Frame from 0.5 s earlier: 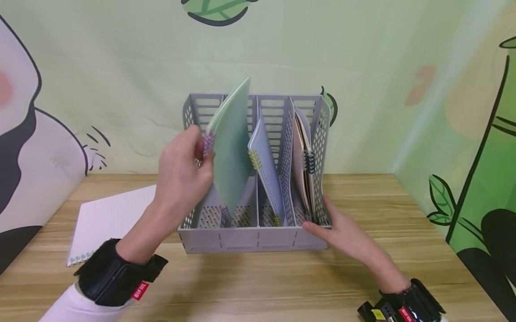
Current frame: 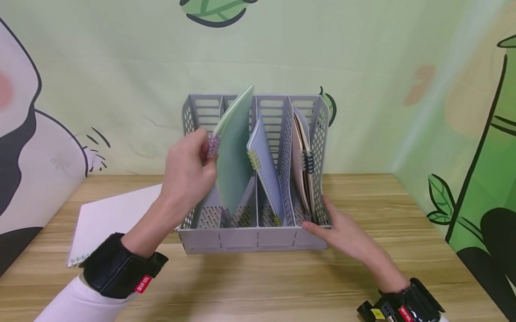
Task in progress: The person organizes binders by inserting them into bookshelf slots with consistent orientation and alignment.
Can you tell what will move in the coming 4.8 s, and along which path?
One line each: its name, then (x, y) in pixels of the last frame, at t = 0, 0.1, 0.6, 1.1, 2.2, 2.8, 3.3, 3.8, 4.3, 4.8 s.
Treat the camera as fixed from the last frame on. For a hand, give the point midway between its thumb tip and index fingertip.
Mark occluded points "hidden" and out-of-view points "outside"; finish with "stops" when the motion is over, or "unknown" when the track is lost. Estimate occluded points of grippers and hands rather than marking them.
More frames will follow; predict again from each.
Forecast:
green binder with purple rings: (232, 154) (233, 155) (235, 162) (235, 165) (241, 166) stops
left hand: (211, 157) (212, 158) (215, 161) (218, 163) (238, 175) (239, 174) (212, 170) (184, 176) (176, 189) (177, 201)

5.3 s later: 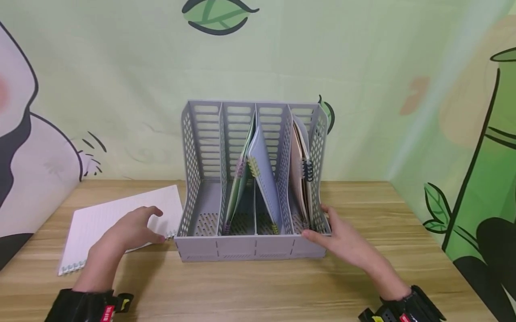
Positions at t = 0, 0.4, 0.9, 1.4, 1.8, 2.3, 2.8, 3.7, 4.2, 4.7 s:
left hand: (169, 222) (170, 225) (164, 232) (162, 234) (163, 234) (163, 233) (165, 231) (165, 229) (161, 223) (153, 218)

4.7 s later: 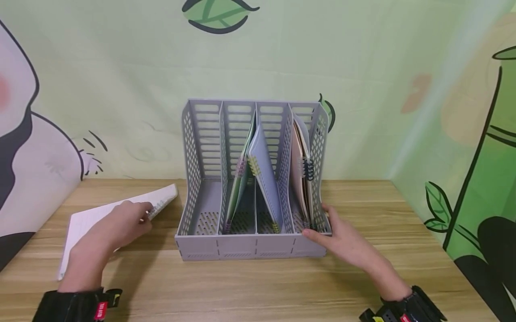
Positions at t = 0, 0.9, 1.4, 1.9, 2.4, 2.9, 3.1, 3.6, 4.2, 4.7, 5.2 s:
translucent white binder: (105, 213) (103, 213) (150, 193) (149, 186) (147, 178) (149, 171) (147, 169) (141, 170) (135, 172) stops
left hand: (154, 217) (153, 207) (155, 199) (152, 189) (144, 183) (139, 176) (138, 173) (128, 172) (119, 175) (118, 175) (122, 173)

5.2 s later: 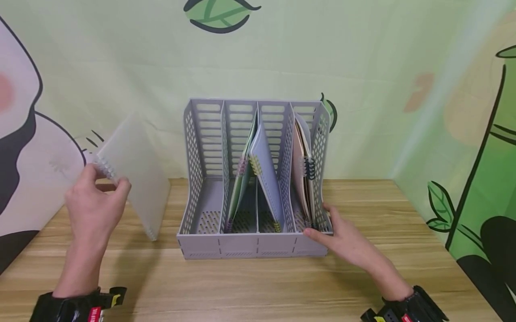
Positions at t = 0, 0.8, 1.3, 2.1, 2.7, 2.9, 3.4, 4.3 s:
translucent white binder: (135, 172) (138, 173) (137, 171) (138, 168) (137, 161) (138, 159) (136, 157) (118, 152)
left hand: (125, 172) (127, 174) (126, 172) (125, 166) (122, 167) (122, 169) (121, 169) (104, 168)

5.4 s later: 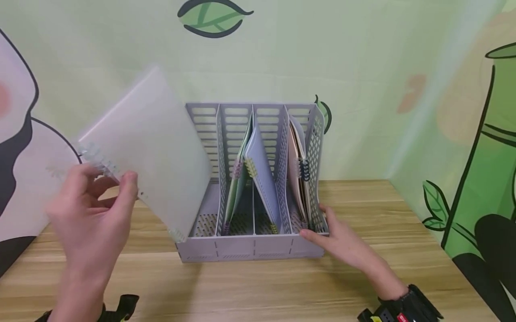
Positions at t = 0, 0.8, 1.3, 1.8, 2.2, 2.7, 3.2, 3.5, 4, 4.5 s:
translucent white binder: (152, 153) (176, 151) (186, 157) (192, 164) (200, 167) (203, 169) (205, 170) (207, 170) (208, 172) (211, 173)
left hand: (134, 169) (161, 160) (170, 166) (177, 171) (183, 174) (192, 177) (198, 180) (200, 181) (206, 182) (213, 187)

